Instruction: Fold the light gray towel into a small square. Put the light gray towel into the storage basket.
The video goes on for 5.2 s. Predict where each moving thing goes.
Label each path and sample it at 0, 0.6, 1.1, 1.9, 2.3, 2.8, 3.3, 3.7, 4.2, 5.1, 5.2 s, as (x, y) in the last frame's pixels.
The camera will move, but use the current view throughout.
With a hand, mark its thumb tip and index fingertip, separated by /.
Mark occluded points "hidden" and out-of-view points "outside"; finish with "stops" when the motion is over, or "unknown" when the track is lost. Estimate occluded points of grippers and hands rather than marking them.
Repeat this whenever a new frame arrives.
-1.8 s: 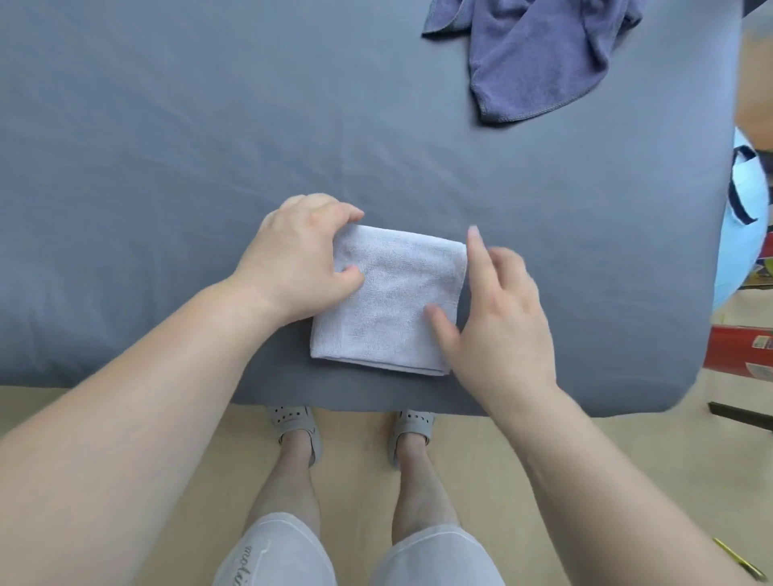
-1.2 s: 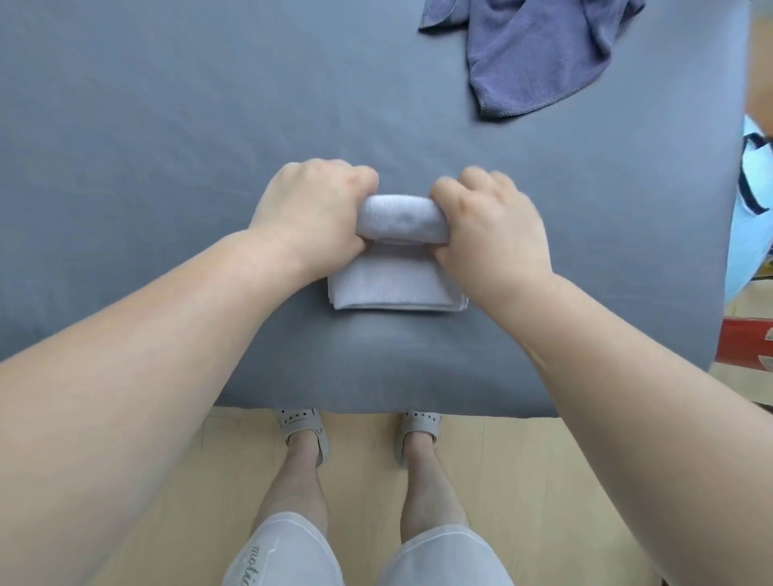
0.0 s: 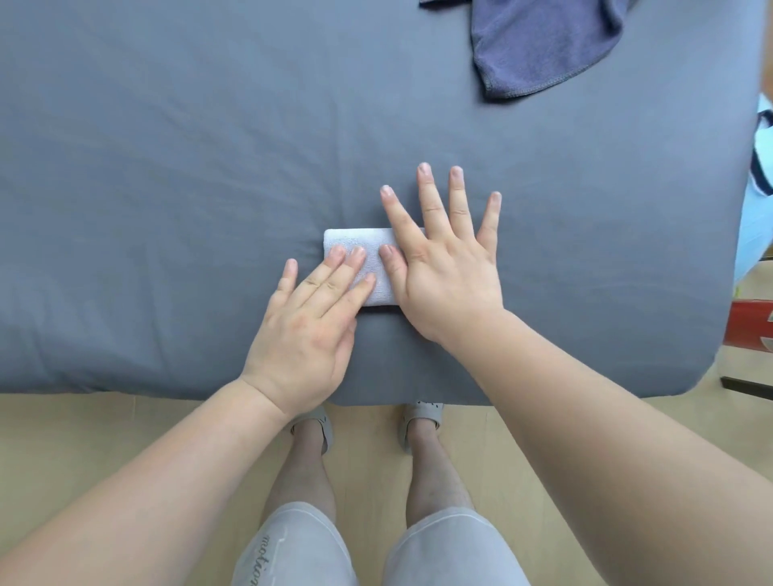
light gray towel: (384, 267) (398, 265) (398, 263) (461, 388) hidden hidden hidden outside outside outside outside
left hand: (345, 311)/(363, 272) (386, 219)/(365, 160) (388, 215)/(374, 155) (408, 410)/(372, 337) unknown
right hand: (387, 242)/(393, 189) (421, 218)/(451, 164) (414, 219)/(438, 168) (528, 395)/(537, 300) unknown

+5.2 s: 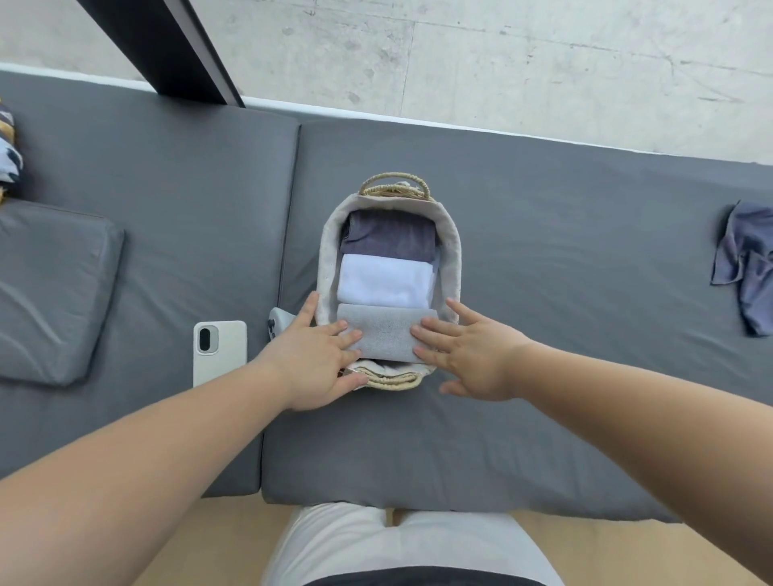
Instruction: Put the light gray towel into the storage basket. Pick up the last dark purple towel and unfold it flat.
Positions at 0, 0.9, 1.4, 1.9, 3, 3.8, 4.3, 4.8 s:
dark purple towel: (749, 263) (749, 263) (749, 263) (749, 263) (749, 263) outside outside outside
left hand: (366, 374)/(362, 348) (387, 366)/(367, 363) (497, 452)/(474, 469) (687, 521)/(653, 503) outside/(754, 348) outside outside (772, 533)/(765, 532)
right hand: (440, 384)/(416, 342) (434, 402)/(427, 349) (590, 450)/(576, 386) outside outside outside outside outside

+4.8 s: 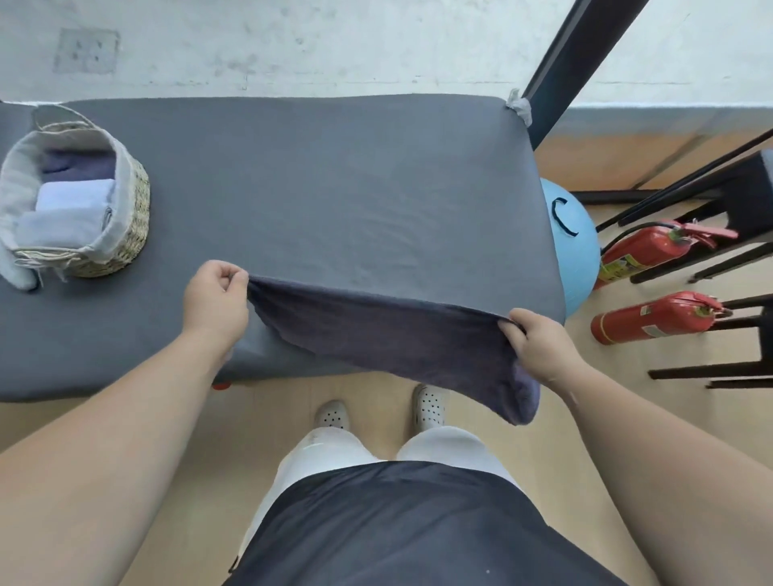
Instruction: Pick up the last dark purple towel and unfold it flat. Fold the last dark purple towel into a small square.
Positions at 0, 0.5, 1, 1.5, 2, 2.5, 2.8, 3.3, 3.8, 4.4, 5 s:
dark purple towel: (399, 340) (406, 366) (379, 306) (373, 294) (375, 291) (381, 291) (381, 289) (378, 292) (398, 290) (376, 283) (383, 279)
left hand: (239, 270)/(243, 275) (281, 311)/(284, 316) (274, 230)/(274, 233) (430, 269)/(412, 237) (444, 273)/(424, 240) (440, 275)/(423, 242) (442, 274)/(423, 241) (418, 278)/(401, 250) (296, 316)/(268, 297) (284, 318)/(283, 334) (306, 334)/(291, 337)
right hand: (501, 320)/(514, 339) (490, 315)/(505, 326) (445, 228)/(454, 237) (480, 258)/(501, 263) (482, 255)/(486, 254) (505, 222)/(510, 205) (463, 286)/(480, 256) (489, 308)/(504, 286) (343, 304)/(347, 279) (274, 279)/(282, 268) (279, 277)/(276, 256)

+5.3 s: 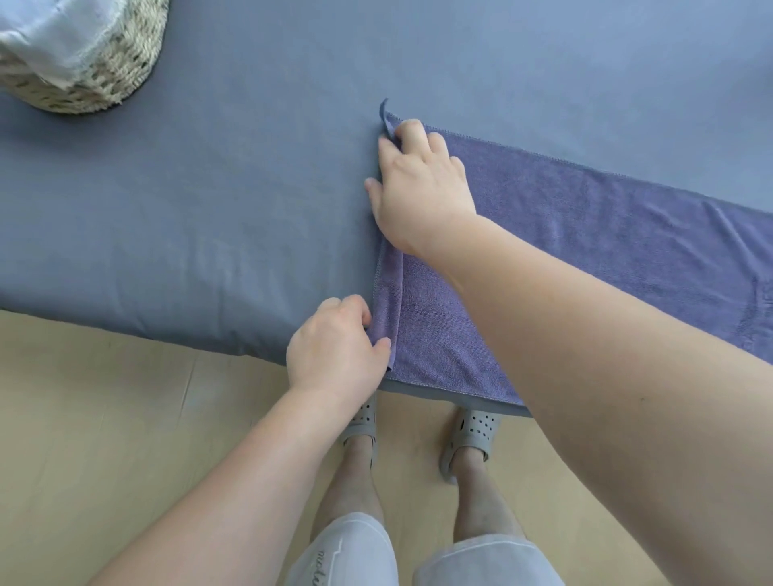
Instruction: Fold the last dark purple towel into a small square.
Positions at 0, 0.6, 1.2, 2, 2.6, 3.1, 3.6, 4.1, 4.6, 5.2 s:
dark purple towel: (574, 272) (585, 282) (655, 298) (674, 311) (648, 300) (619, 296) (520, 251) (487, 235) (489, 237) (492, 247)
left hand: (385, 329)/(366, 322) (490, 362)/(498, 350) (682, 393)/(692, 384) (591, 336)/(586, 352) (499, 343)/(489, 357) (469, 334)/(454, 346) (376, 300)/(365, 314) (516, 337)/(493, 317) (502, 357)/(504, 348) (529, 361)/(512, 365)
right hand: (372, 178)/(390, 157) (528, 164)/(525, 137) (717, 216)/(706, 182) (666, 260)/(658, 233) (512, 220)/(531, 206) (488, 216)/(524, 187) (400, 170)/(435, 125) (574, 264)/(578, 251) (596, 375)/(586, 375) (544, 236)/(540, 210)

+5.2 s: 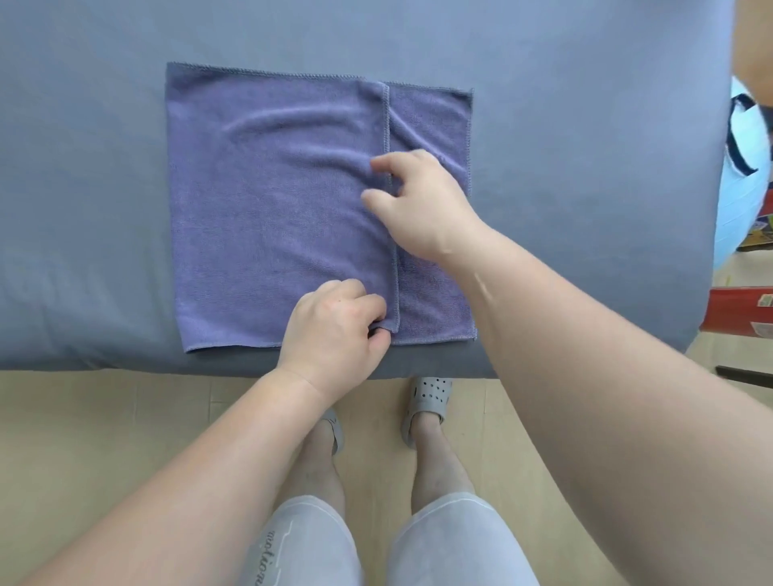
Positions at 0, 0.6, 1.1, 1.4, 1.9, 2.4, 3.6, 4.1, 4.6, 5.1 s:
dark purple towel: (316, 211) (341, 210) (345, 210) (359, 204) (360, 209) (359, 213) (360, 179) (358, 208) (358, 229) (358, 234)
left hand: (375, 323)/(365, 330) (434, 335)/(427, 327) (438, 330)/(436, 331) (459, 325)/(462, 331) (424, 274)/(415, 276) (355, 185)/(310, 114) (277, 18)/(273, 22) (252, 204)/(271, 199) (254, 285)/(276, 286) (282, 253)/(284, 254)
right hand: (366, 190)/(371, 163) (462, 170)/(447, 141) (441, 107)/(442, 108) (478, 103)/(476, 81) (433, 160)/(451, 109) (372, 203)/(410, 141) (444, 33)/(433, 28) (459, 203)/(445, 206) (469, 271)/(447, 274) (409, 261)/(417, 245)

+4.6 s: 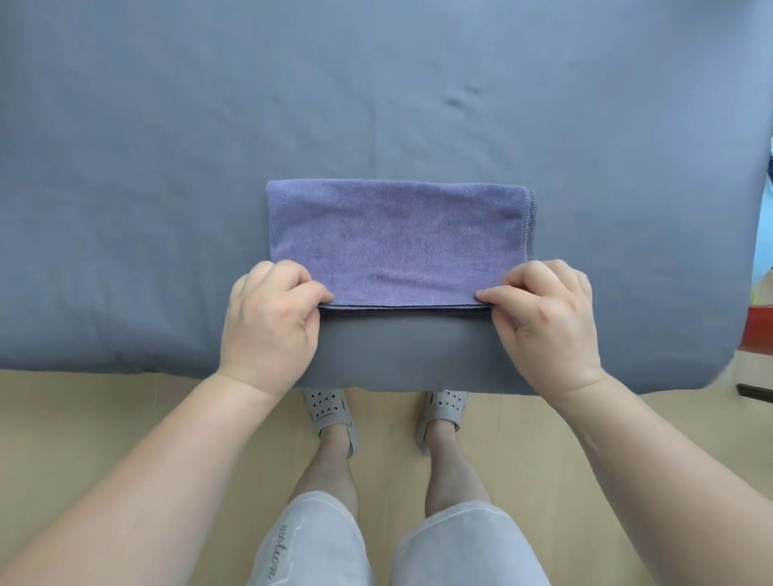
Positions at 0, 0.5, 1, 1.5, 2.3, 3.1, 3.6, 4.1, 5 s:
dark purple towel: (400, 245) (401, 251) (401, 251) (402, 251) (401, 251) (460, 236) (479, 251) (478, 247) (449, 304)
left hand: (298, 298)/(318, 299) (329, 269)/(328, 269) (387, 261)/(346, 190) (385, 256)/(322, 171) (328, 267)/(292, 206) (514, 270)/(533, 192) (497, 268)/(475, 201) (512, 287)/(478, 199) (449, 321)/(401, 233)
right hand: (508, 289)/(486, 292) (453, 279)/(458, 264) (412, 256)/(434, 195) (428, 248)/(467, 184) (368, 257)/(410, 195) (562, 226)/(523, 221) (518, 257)/(531, 241) (482, 264)/(500, 201) (479, 359)/(496, 324)

